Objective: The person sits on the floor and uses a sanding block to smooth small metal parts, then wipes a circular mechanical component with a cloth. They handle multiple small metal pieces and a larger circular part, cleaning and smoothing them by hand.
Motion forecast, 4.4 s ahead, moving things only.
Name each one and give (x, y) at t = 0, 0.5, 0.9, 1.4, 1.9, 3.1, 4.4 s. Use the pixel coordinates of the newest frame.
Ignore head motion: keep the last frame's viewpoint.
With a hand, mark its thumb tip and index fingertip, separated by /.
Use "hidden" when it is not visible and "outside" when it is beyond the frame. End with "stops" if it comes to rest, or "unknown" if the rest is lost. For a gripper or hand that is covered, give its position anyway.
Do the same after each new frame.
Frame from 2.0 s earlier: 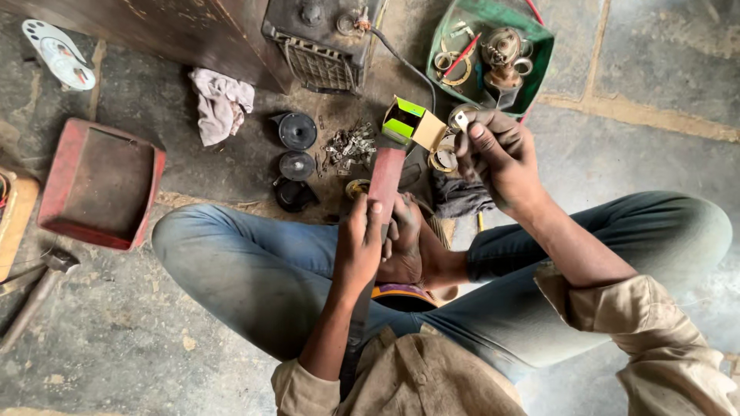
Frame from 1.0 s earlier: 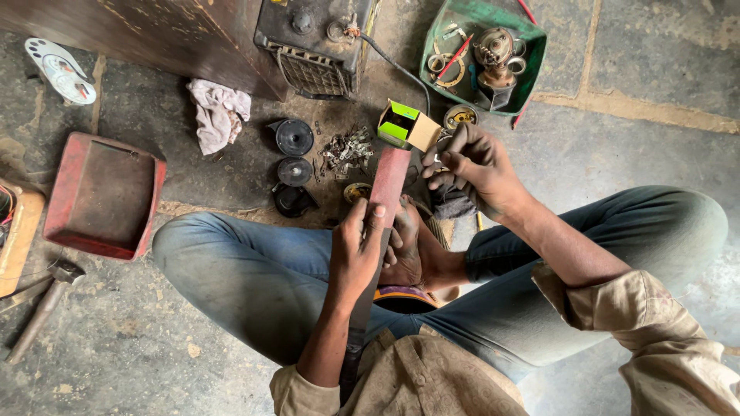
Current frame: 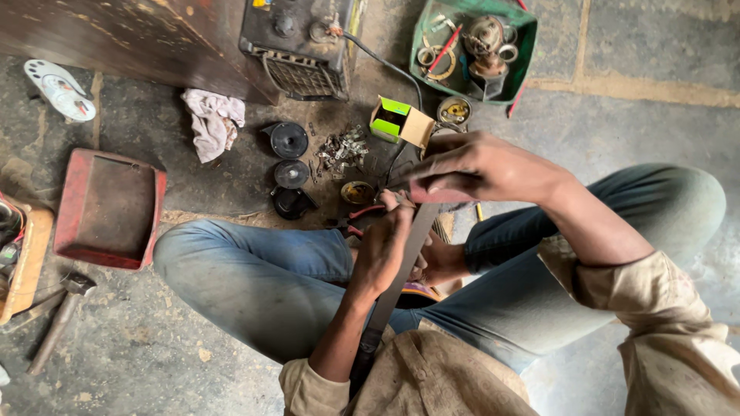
pink sandpaper strip: (439, 190) (451, 217) (416, 192) (433, 203) (421, 204) (397, 187) (386, 185)
long flat metal file with black handle: (397, 283) (415, 295) (393, 288) (394, 296) (386, 298) (370, 305) (366, 307)
small flat metal piece: hidden hidden hidden (459, 148) (448, 155) (450, 125) (401, 182)
left hand: (401, 208)/(422, 236) (458, 234)/(454, 232) (419, 220)/(418, 227) (429, 225)/(428, 230) (427, 227)/(419, 231) (403, 221)/(395, 225) (393, 215)/(394, 219)
right hand: (445, 195)/(410, 175) (444, 228)/(418, 215) (440, 170)/(435, 163) (442, 179)/(435, 169) (427, 177)/(426, 169) (453, 139)/(443, 120) (413, 186)/(411, 189)

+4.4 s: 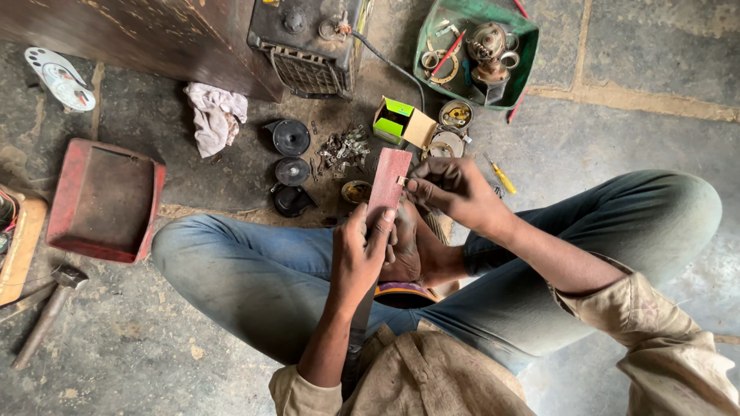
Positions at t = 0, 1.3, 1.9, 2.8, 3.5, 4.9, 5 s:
small flat metal piece: (402, 181) (407, 164) (401, 171) hidden (400, 179) hidden hidden
left hand: (394, 214)/(395, 219) (394, 210)/(391, 223) (395, 208)/(394, 218) (393, 213)/(383, 212) (390, 210)/(369, 196) (384, 213)/(365, 198) (394, 204)/(394, 215)

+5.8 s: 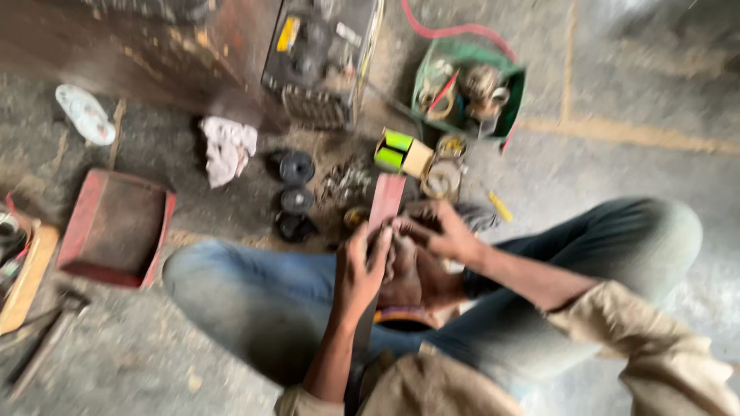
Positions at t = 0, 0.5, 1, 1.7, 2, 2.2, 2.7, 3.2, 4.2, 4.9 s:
small flat metal piece: hidden (430, 226) (434, 229) (396, 225) (392, 220) (393, 225) (395, 219) (397, 213) (402, 221) (395, 222)
right hand: (406, 210)/(400, 211) (442, 216)/(447, 212) (445, 224)/(453, 226) (411, 206)/(413, 203) (423, 206)/(424, 178) (414, 209)/(420, 188) (408, 223)/(405, 189) (410, 223)/(410, 193) (416, 227)/(423, 229) (404, 212)/(407, 213)

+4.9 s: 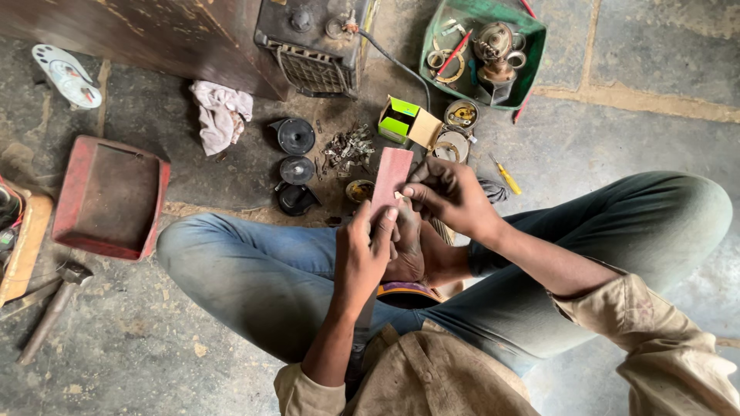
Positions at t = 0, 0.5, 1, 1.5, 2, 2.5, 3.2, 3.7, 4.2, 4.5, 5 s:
pink sandpaper strip: (391, 181) (362, 182) (338, 235) (371, 208) (436, 150) (448, 173) (444, 150) (433, 98) (415, 23) (503, 141) (419, 178)
long flat metal file with black handle: (367, 310) (354, 302) (334, 338) (344, 335) (375, 279) (372, 268) stops
small flat metal piece: (399, 195) (429, 140) hidden hidden hidden hidden hidden hidden hidden hidden hidden
round brass housing with yellow insert: (360, 191) (360, 191) (360, 191) (360, 191) (360, 191) (353, 167) (350, 172) (352, 170) (351, 169) (356, 167) (375, 166)
left hand: (395, 212)/(393, 220) (366, 211)/(370, 215) (339, 256)/(336, 254) (372, 230)/(364, 224) (385, 264)/(375, 241) (355, 161)/(334, 168) (352, 174)/(326, 170) (350, 168)/(329, 168) (353, 171)/(326, 177) (354, 163)/(347, 169) (356, 186)/(377, 171)
right hand: (409, 186)/(412, 186) (432, 141)/(436, 146) (409, 181)/(407, 174) (374, 201)/(371, 198) (437, 128)/(438, 130) (447, 142)/(442, 150) (454, 116)/(447, 120) unknown

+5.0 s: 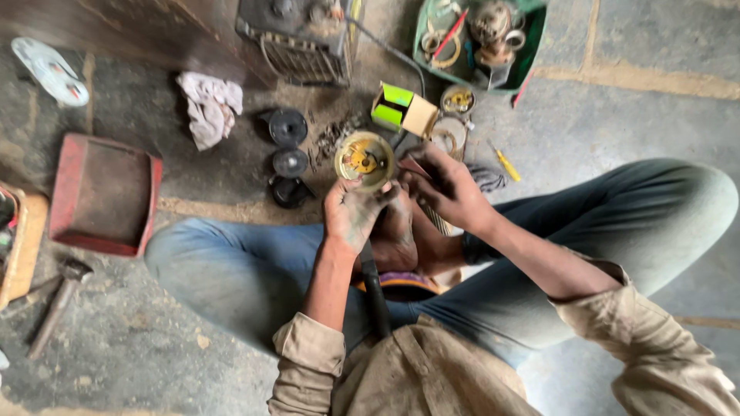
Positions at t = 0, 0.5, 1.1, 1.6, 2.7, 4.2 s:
pink sandpaper strip: (414, 168) (403, 179) (389, 174) hidden (360, 194) (359, 201)
round brass housing with yellow insert: (364, 161) (364, 170) (349, 177) (361, 162) (355, 160) (353, 172)
left hand: (351, 177)/(372, 161) (323, 177)/(360, 158) (349, 169)/(342, 145) (352, 175)/(357, 140) (346, 176)/(348, 144) (347, 180)/(346, 156)
right hand: (413, 180)/(405, 161) (402, 195)/(403, 174) (398, 198)/(389, 159) (386, 199)/(366, 168) (368, 213)/(347, 186) (376, 221)/(343, 186)

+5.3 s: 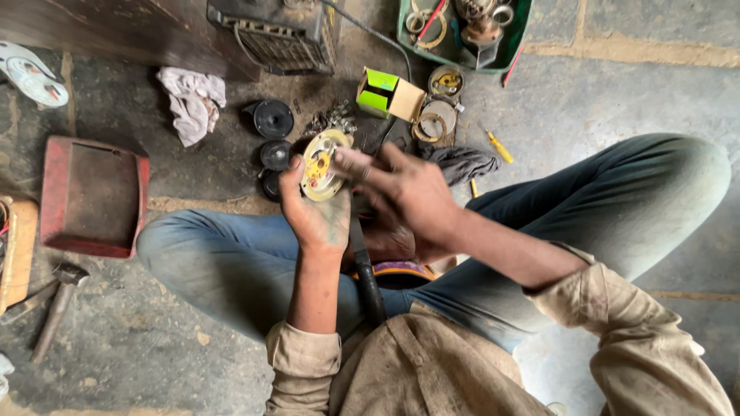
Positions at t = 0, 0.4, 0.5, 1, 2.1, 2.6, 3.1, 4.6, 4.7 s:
pink sandpaper strip: (345, 168) (339, 195) (338, 192) (350, 192) (341, 179) (339, 167) (335, 175) (359, 210) (353, 203)
round brass housing with yellow insert: (324, 164) (325, 165) (330, 170) (333, 174) (329, 184) (339, 182) (335, 184) (337, 188) (337, 190)
left hand: (291, 161)/(328, 137) (298, 164)/(333, 142) (306, 164)/(327, 146) (308, 173)/(332, 152) (291, 173)/(336, 154) (304, 195)/(334, 146) (295, 183)/(327, 145) (316, 181)/(346, 156) (315, 182)/(346, 157)
right hand: (360, 202)/(335, 171) (355, 212)/(329, 180) (357, 212)/(329, 180) (360, 214)/(340, 177) (363, 203)/(339, 170) (361, 198)/(343, 164) (367, 204)/(340, 169) (372, 236)/(343, 191) (376, 228)/(345, 188)

